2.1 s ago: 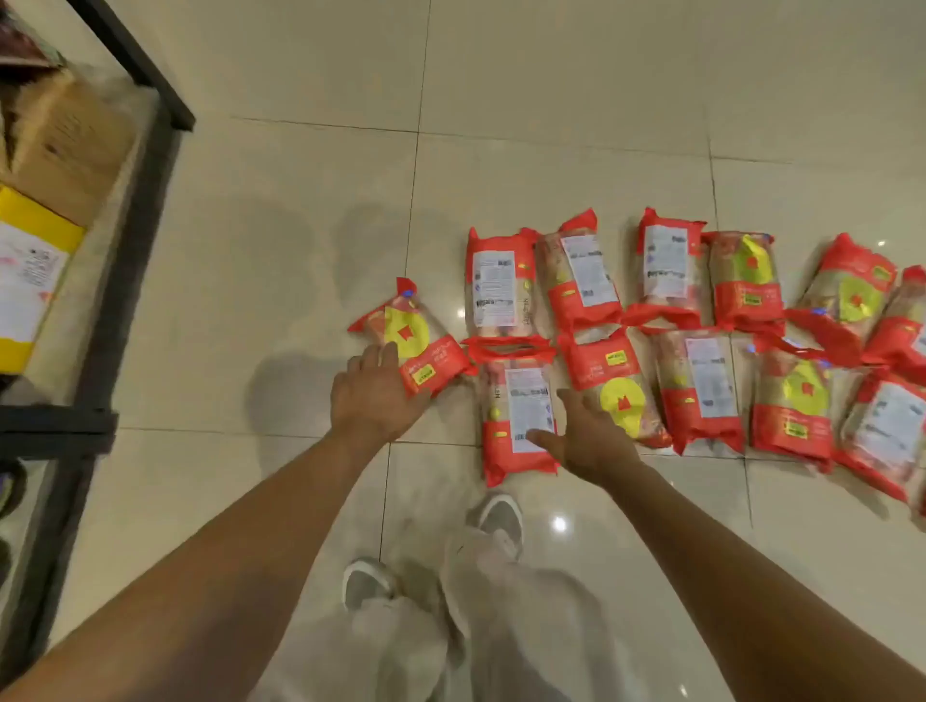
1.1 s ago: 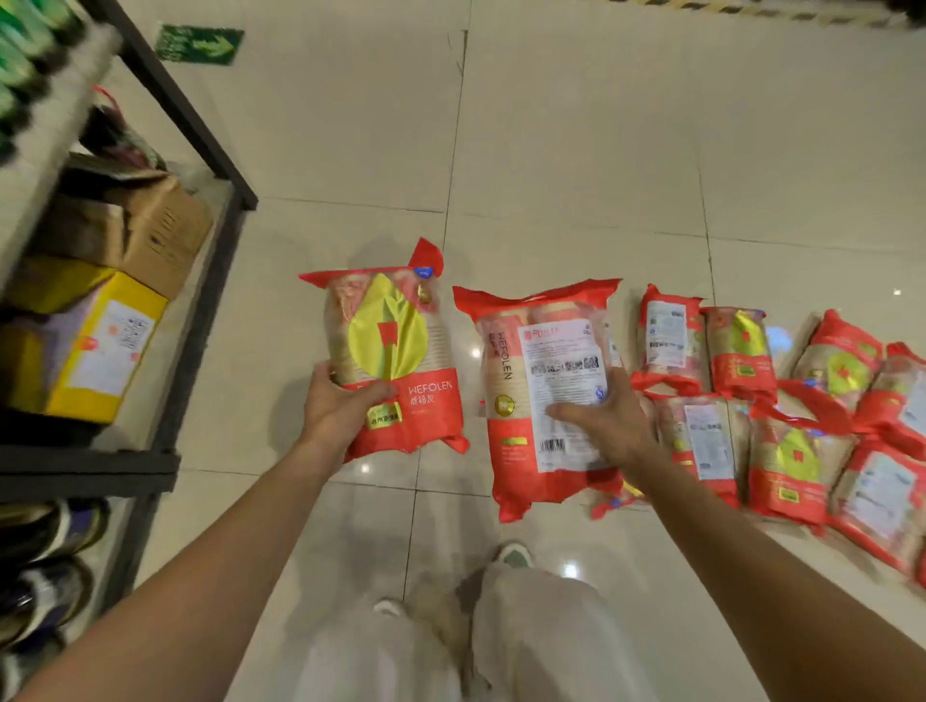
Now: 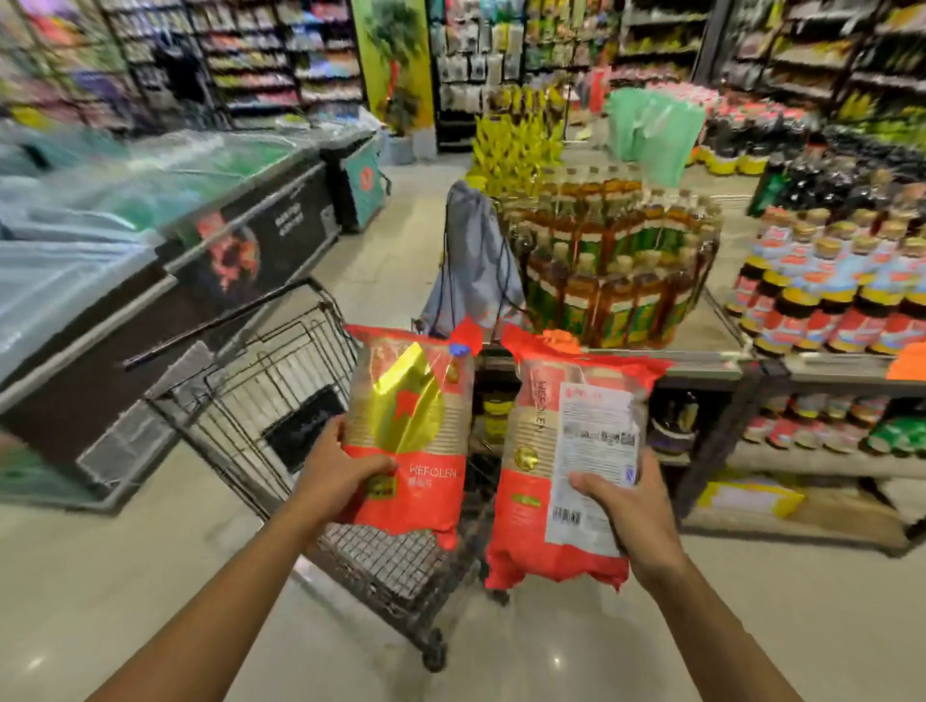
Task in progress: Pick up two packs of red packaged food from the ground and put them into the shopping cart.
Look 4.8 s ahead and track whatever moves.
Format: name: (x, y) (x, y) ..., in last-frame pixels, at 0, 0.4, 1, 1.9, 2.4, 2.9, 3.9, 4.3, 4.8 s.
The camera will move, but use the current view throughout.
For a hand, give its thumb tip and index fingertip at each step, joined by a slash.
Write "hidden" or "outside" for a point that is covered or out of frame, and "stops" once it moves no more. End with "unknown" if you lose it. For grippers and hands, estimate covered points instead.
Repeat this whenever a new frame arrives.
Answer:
red noodle pack: (409, 430) (228, 424) (334, 422) (360, 442) (228, 382) hidden hidden hidden hidden
red noodle pack: (570, 460) (383, 465) (402, 493) (403, 505) (403, 512) stops
left hand: (405, 465)/(365, 423) (209, 446)/(204, 421) (321, 426)/(318, 412) (354, 437)/(359, 426) (301, 378)/(345, 351) (261, 697)/(349, 684) outside outside outside
right hand: (571, 486)/(596, 453) (337, 463)/(380, 445) (376, 463)/(395, 453) (386, 448)/(418, 449) (294, 409)/(346, 413) outside outside outside outside

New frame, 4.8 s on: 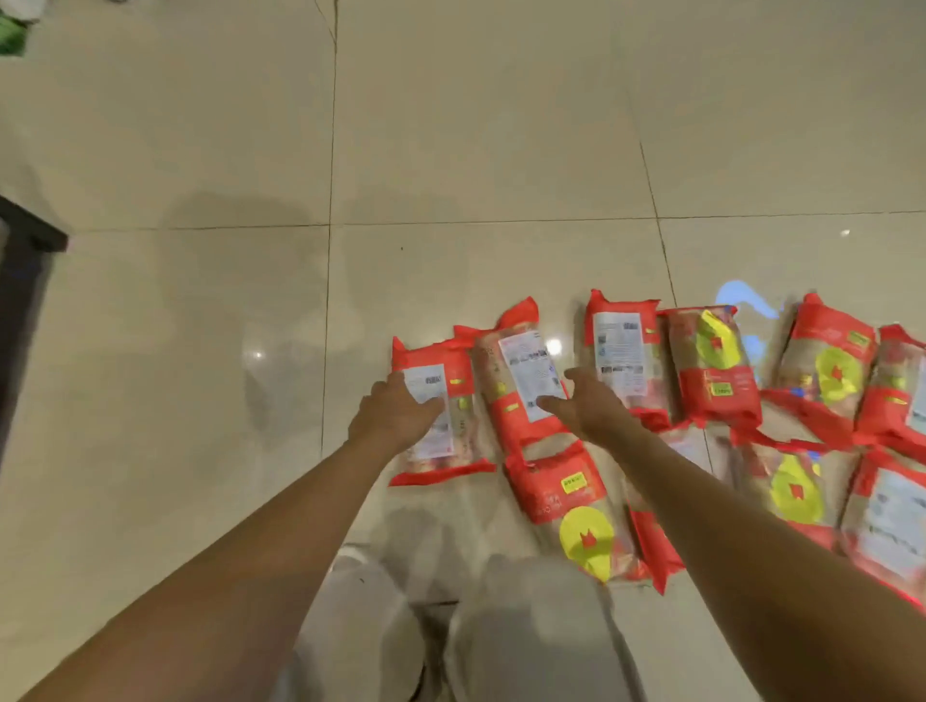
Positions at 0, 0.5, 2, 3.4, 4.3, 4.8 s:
left hand: (444, 402)/(402, 377) (439, 413)/(419, 408) unknown
right hand: (535, 401)/(568, 378) (516, 398)/(530, 386) unknown

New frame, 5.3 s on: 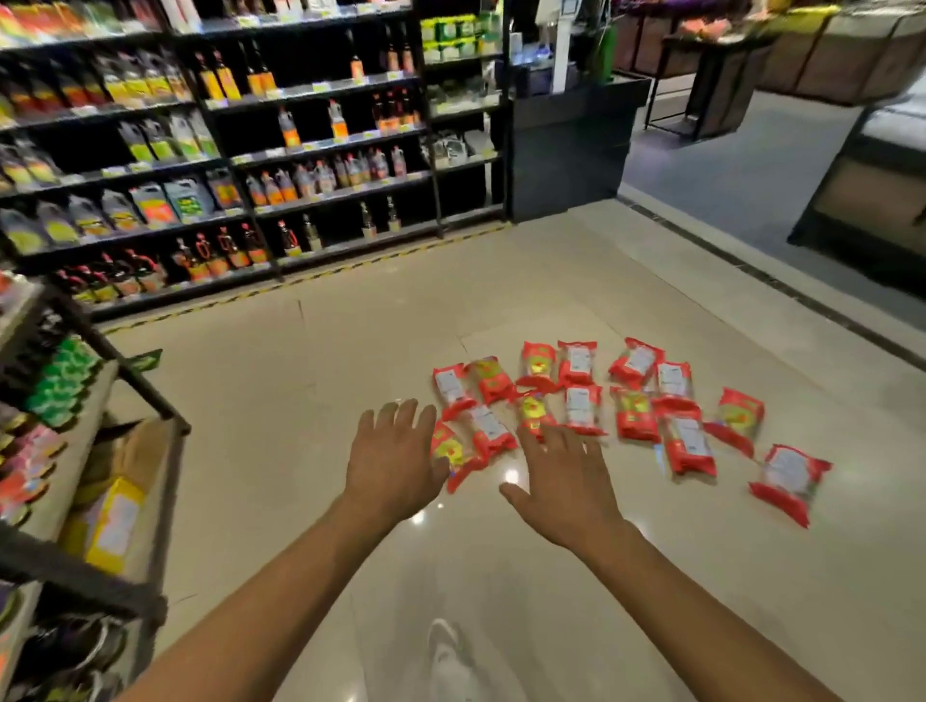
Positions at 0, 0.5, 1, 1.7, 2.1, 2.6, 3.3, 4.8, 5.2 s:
red noodle pack: (453, 454) (453, 454) (453, 454) (449, 449) (423, 399) (318, 256) (263, 525) outside outside
red noodle pack: (489, 431) (489, 431) (489, 431) (485, 430) (462, 384) (373, 242) (259, 404) outside outside
left hand: (444, 467)/(422, 421) (426, 349)/(414, 331) (436, 345)/(423, 343) (450, 443)/(441, 453) (427, 395)/(411, 405) (321, 266)/(294, 271) (262, 486)/(197, 605) outside outside
right hand: (499, 480)/(518, 424) (462, 349)/(477, 322) (473, 339)/(481, 332) (488, 428)/(492, 424) (462, 382)/(467, 373) (375, 248)/(378, 237) (258, 414)/(211, 398) outside outside

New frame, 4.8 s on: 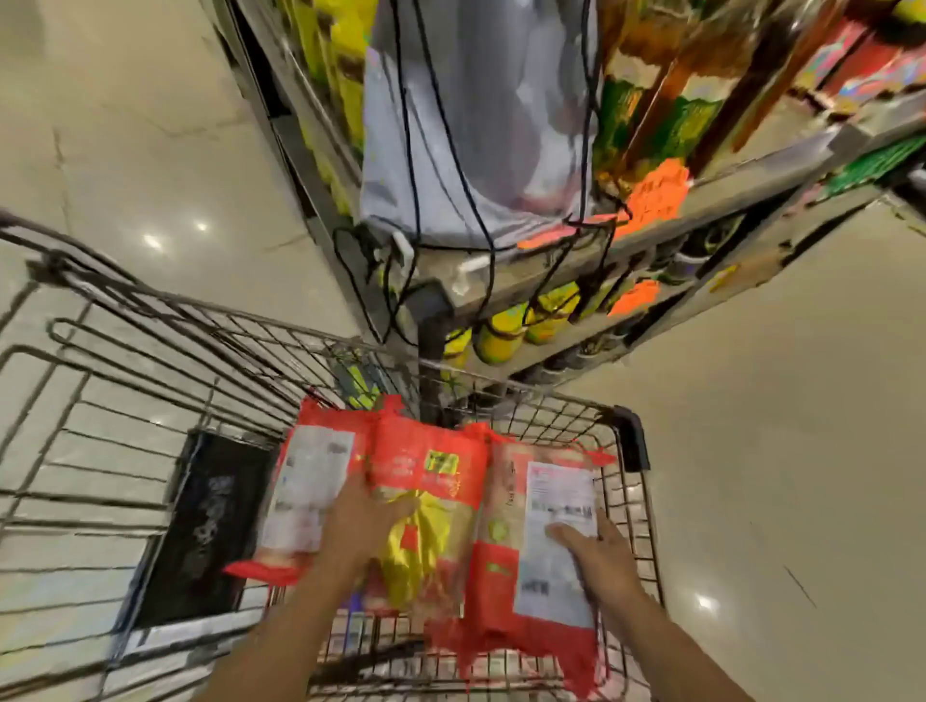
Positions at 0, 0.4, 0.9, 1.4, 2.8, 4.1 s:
red noodle pack: (538, 547) (522, 521) (546, 494) stops
left hand: (424, 501)/(389, 476) (414, 490)/(396, 474) outside unknown
right hand: (548, 543)/(554, 519) (531, 501)/(553, 490) outside unknown

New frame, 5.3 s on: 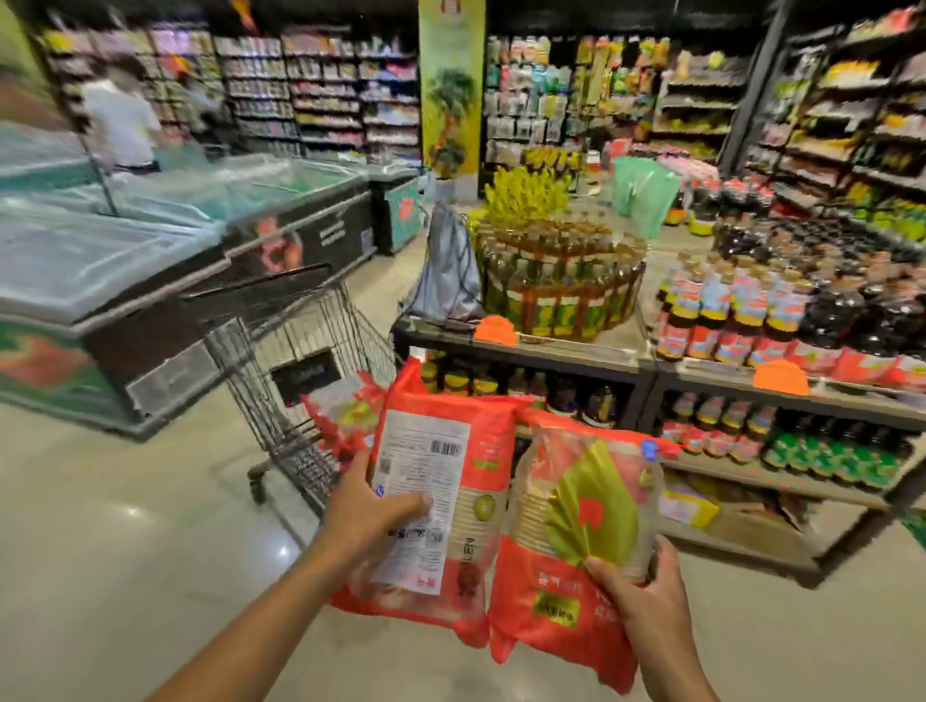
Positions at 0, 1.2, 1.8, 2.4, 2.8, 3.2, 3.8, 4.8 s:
red noodle pack: (434, 504) (305, 349) (335, 381) (342, 373) stops
red noodle pack: (579, 538) (348, 377) (357, 398) stops
left hand: (430, 504)/(404, 460) (308, 335)/(303, 330) (332, 368)/(339, 364) (329, 368)/(362, 362) (105, 604)/(177, 613) outside unknown
right hand: (580, 566)/(619, 534) (346, 366)/(371, 382) (357, 387)/(385, 408) (318, 383)/(353, 393) (38, 645)/outside outside unknown

